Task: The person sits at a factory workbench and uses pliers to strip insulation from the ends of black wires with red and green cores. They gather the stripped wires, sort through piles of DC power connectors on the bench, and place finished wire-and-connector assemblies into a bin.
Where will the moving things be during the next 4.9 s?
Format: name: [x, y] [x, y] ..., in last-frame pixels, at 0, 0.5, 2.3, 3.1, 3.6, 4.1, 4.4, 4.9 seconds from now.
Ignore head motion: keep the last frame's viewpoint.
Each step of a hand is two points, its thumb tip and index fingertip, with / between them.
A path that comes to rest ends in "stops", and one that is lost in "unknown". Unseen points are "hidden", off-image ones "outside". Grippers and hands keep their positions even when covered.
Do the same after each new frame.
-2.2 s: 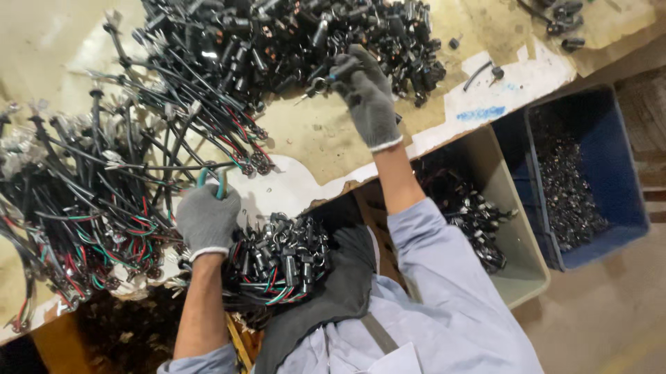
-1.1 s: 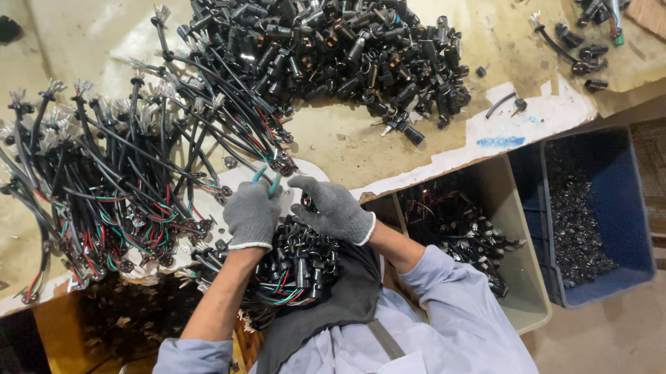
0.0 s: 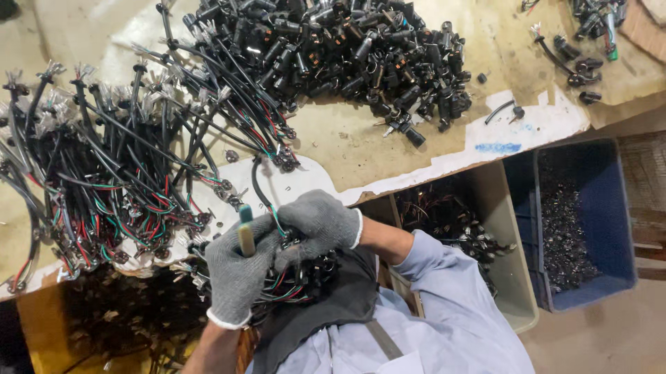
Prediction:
teal-handled pliers: [247, 233] [220, 299] [284, 169] [260, 165] [268, 169] [281, 165] [239, 217] [286, 214]
black cylindrical switch: hidden hidden hidden hidden hidden [332, 156] [312, 209] [315, 224]
black cable with red and green cores: [259, 190] [251, 216] hidden hidden hidden hidden hidden hidden
left hand: [274, 238]/[271, 221] [274, 294]/[274, 295] [289, 174]/[278, 174] [269, 169]/[265, 162] [269, 179]/[270, 171] [274, 166]/[269, 154] [269, 213]/[266, 190] [282, 227]/[271, 230]
right hand: [284, 266]/[278, 229] [285, 273]/[280, 260] unknown

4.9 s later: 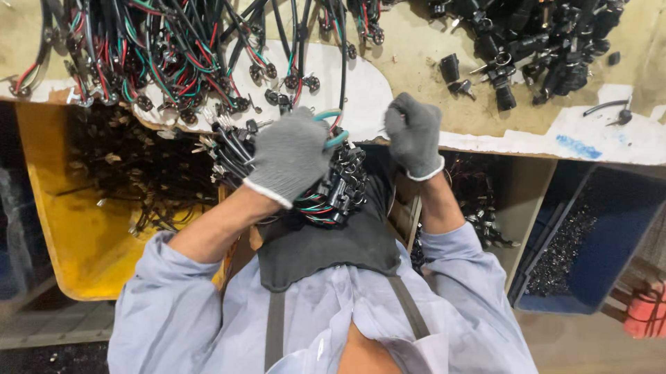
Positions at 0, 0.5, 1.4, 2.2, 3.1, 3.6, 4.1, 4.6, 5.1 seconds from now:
teal-handled pliers: [332, 128] [321, 130] [292, 127] [339, 95] [321, 132] [290, 249] [332, 44] [304, 79] [317, 59]
black cylindrical switch: [366, 153] [360, 169] hidden hidden hidden hidden hidden hidden hidden
black cylindrical switch: [451, 71] [451, 71] [451, 71] [484, 80] [360, 154] hidden hidden hidden hidden
black cable with red and green cores: [343, 73] [377, 97] hidden hidden hidden hidden hidden hidden hidden
black cable with red and green cores: hidden hidden hidden hidden [344, 92] [318, 117] hidden hidden hidden
left hand: [323, 141]/[309, 139] [336, 155]/[332, 148] [326, 149]/[306, 143] [329, 110]/[330, 102] [341, 150]/[346, 122] [339, 274]/[356, 269] [352, 69]/[327, 69] [319, 94]/[307, 81] [330, 81]/[316, 55]
right hand: [389, 113]/[393, 116] [343, 184]/[362, 145] [339, 236]/[326, 207] [489, 72]/[478, 56] [328, 176]/[330, 135] [327, 204]/[329, 181] [336, 228]/[330, 186] outside [371, 93]/[379, 84]

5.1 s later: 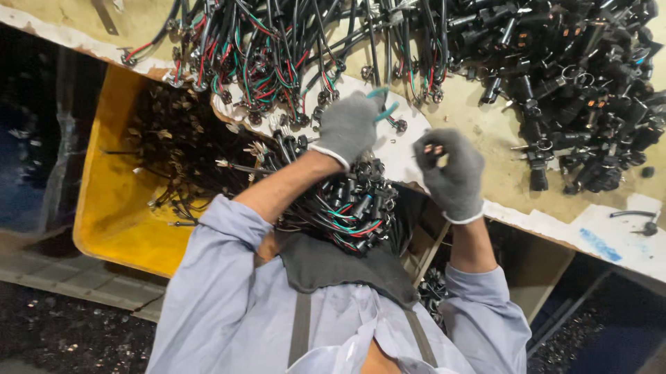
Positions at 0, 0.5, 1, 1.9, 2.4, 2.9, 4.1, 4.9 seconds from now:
teal-handled pliers: [382, 104] [365, 152] [366, 158] [345, 310] [408, 110] [366, 107] [377, 160] hidden
black cylindrical switch: [432, 155] [398, 189] [391, 200] hidden hidden hidden hidden hidden
black cylindrical switch: hidden hidden hidden hidden hidden hidden [407, 202] [425, 188]
black cable with red and green cores: [374, 57] [416, 133] [400, 137] [341, 161] hidden hidden hidden hidden
black cable with red and green cores: hidden [397, 92] [397, 92] [397, 92] [397, 92] hidden [413, 131] [394, 124]
left hand: [388, 125]/[381, 100] [385, 180]/[397, 147] [382, 196]/[396, 172] [362, 321]/[371, 328] [414, 130]/[392, 130] [376, 126]/[371, 125] [385, 181]/[401, 156] [319, 64]/[306, 72]
right hand: [422, 145]/[433, 140] [374, 209]/[389, 165] [364, 216]/[382, 179] [358, 236]/[367, 219] [370, 252]/[369, 211] [491, 85]/[515, 80] [375, 216]/[387, 187] [421, 182]/[412, 167]

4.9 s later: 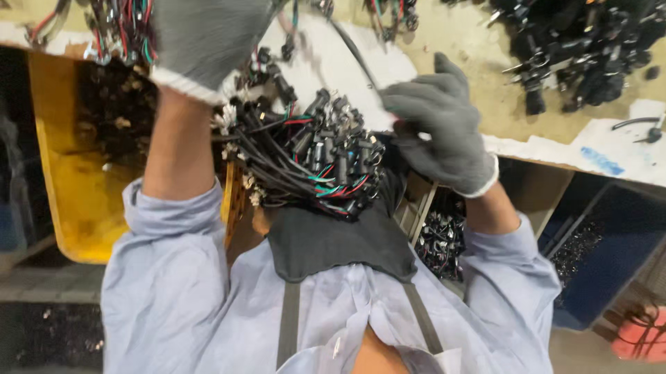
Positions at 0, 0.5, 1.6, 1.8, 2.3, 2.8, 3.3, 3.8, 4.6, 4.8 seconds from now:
bundle of wired switch assemblies: [310, 158] [310, 158] [287, 183] [291, 186] [286, 180] [288, 169] [305, 241] [310, 246] [315, 237] [311, 244]
black cylindrical switch: [406, 130] [344, 112] hidden hidden hidden hidden hidden hidden hidden hidden
black cable with red and green cores: [358, 57] [290, 72] hidden hidden hidden hidden hidden hidden hidden hidden
left hand: outside/[247, 12] [248, 192]/[258, 197] [284, 216]/[289, 198] [299, 234]/[311, 215] [304, 203]/[308, 177] [309, 184]/[312, 159] [320, 205]/[329, 184] [314, 217]/[330, 199] [309, 236]/[328, 225] [310, 234]/[329, 222]
right hand: [401, 124]/[388, 107] [355, 121]/[347, 88] [243, 148]/[254, 121] [265, 178]/[289, 138] [223, 154]/[259, 148] [245, 168]/[260, 118] [370, 314]/[323, 214] [363, 294]/[340, 195] [350, 285]/[317, 194] [355, 282]/[330, 193]

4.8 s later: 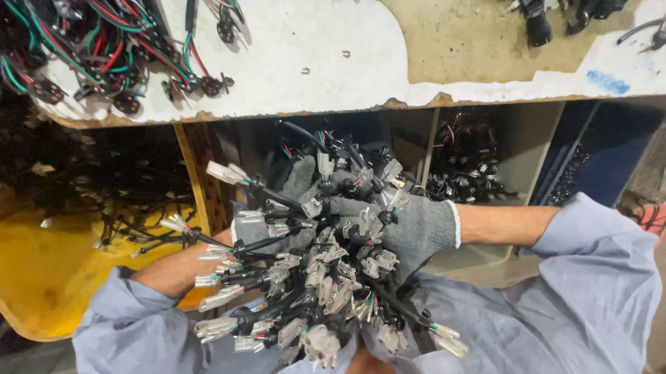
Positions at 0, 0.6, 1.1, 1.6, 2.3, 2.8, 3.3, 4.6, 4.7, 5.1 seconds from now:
bundle of wired switch assemblies: [317, 255] [335, 249] [327, 248] [322, 263] [259, 160] [317, 113] [455, 213] [450, 217] [445, 222] [453, 219]
black cable with white plug: hidden hidden hidden hidden [365, 136] [365, 136] [365, 136] [354, 114] [346, 121] [339, 128]
left hand: [311, 238]/[327, 218] [316, 240]/[331, 220] [312, 227]/[322, 205] [313, 218]/[321, 196] [336, 208]/[346, 193] [364, 217]/[369, 204] [471, 223]/[462, 213] [393, 142]/[383, 139] [387, 144]/[375, 141] [380, 154]/[366, 150]
right hand: [384, 290]/[328, 196] [397, 266]/[374, 171] [381, 256]/[330, 175] [382, 276]/[329, 195] [346, 270]/[362, 199] [375, 245]/[407, 199] unknown

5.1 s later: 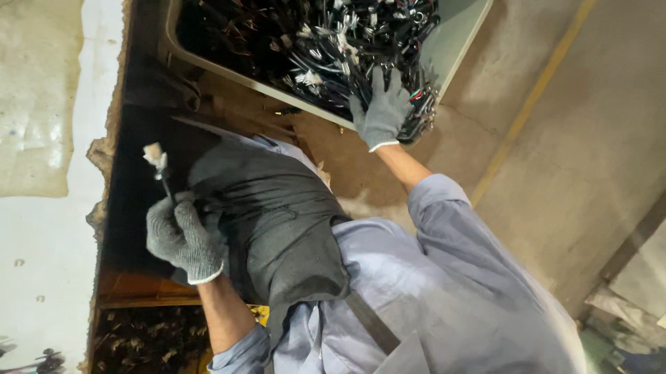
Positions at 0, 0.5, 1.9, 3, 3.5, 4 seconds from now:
bundle of wired switch assemblies: [359, 62] [356, 75] [365, 75] [365, 75] hidden hidden
black cable with white plug: [166, 185] [151, 182] hidden hidden hidden hidden
left hand: [180, 195]/[180, 195] [166, 204]/[166, 204] [197, 177]/[196, 163] outside unknown
right hand: [346, 94]/[377, 49] [382, 62]/[394, 31] unknown

